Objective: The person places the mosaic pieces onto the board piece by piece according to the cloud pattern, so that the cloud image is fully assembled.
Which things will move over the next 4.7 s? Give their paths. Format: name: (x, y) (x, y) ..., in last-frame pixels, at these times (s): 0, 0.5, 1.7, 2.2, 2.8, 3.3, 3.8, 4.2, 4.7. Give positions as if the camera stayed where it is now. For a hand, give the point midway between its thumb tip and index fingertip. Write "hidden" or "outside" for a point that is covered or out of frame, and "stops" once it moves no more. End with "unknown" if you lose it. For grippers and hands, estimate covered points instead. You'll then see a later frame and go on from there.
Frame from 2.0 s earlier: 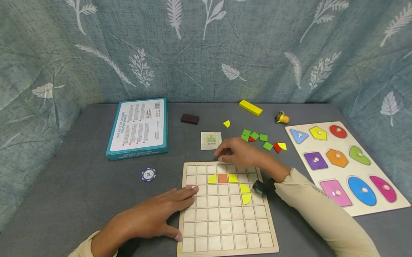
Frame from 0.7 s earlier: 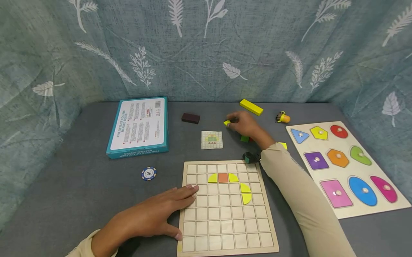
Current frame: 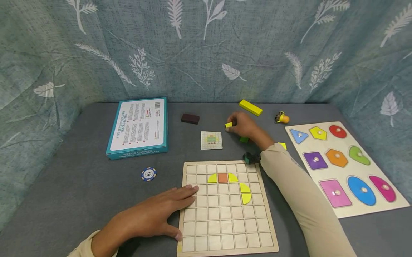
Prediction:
yellow quarter-circle tile: (229, 125) (232, 123) (220, 140) (215, 153) (207, 170) (201, 186) stops
right hand: (219, 127) (222, 123) (212, 139) (207, 151) (199, 167) (193, 182) (194, 186) (193, 187) (194, 182)

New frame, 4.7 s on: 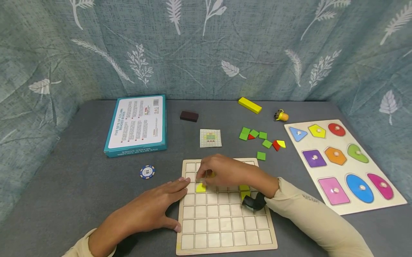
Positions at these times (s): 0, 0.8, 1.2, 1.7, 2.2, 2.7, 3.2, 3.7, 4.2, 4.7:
yellow quarter-circle tile: (281, 143) (281, 143) (281, 143) (281, 143) (281, 143) (281, 144) (284, 143) (266, 144) (235, 159) (217, 172)
right hand: (193, 180) (217, 163) (238, 151) (260, 142) (270, 141) (270, 143) (271, 142) (254, 142) (227, 156) (208, 168)

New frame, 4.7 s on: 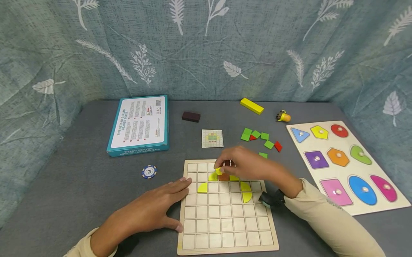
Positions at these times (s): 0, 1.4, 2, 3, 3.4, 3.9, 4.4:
yellow quarter-circle tile: (219, 171) (202, 198) stops
right hand: (210, 168) (192, 194) (193, 197) (198, 190) (207, 174) (223, 159) (241, 152)

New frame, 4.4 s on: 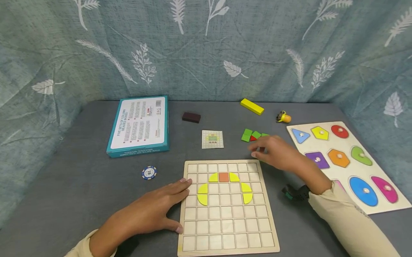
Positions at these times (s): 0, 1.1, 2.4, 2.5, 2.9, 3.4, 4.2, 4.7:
green square tile: hidden (263, 157) (247, 159) (245, 159) (235, 168) (222, 173) (213, 183) (215, 188)
right hand: (242, 152) (253, 156) (238, 156) (236, 157) (226, 164) (213, 171) (205, 178) (204, 181)

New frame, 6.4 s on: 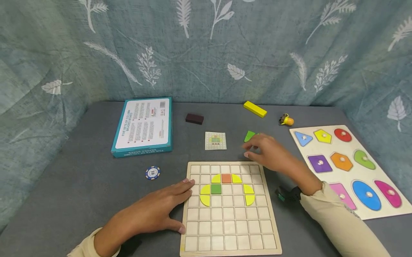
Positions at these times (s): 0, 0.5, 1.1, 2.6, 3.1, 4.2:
green square tile: (272, 147) (271, 147) (271, 147) (263, 152) (256, 154) (236, 174)
right hand: (235, 151) (254, 139) (261, 144) (253, 148) (246, 150) (227, 168)

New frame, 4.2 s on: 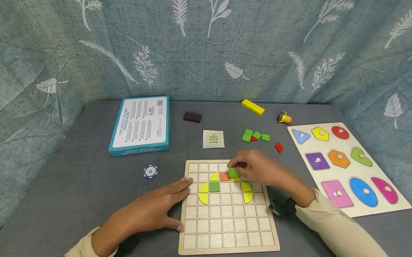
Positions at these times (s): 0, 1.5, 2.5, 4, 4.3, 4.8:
green square tile: (234, 172) (225, 187) stops
right hand: (225, 166) (215, 183) (235, 156) (254, 134) stops

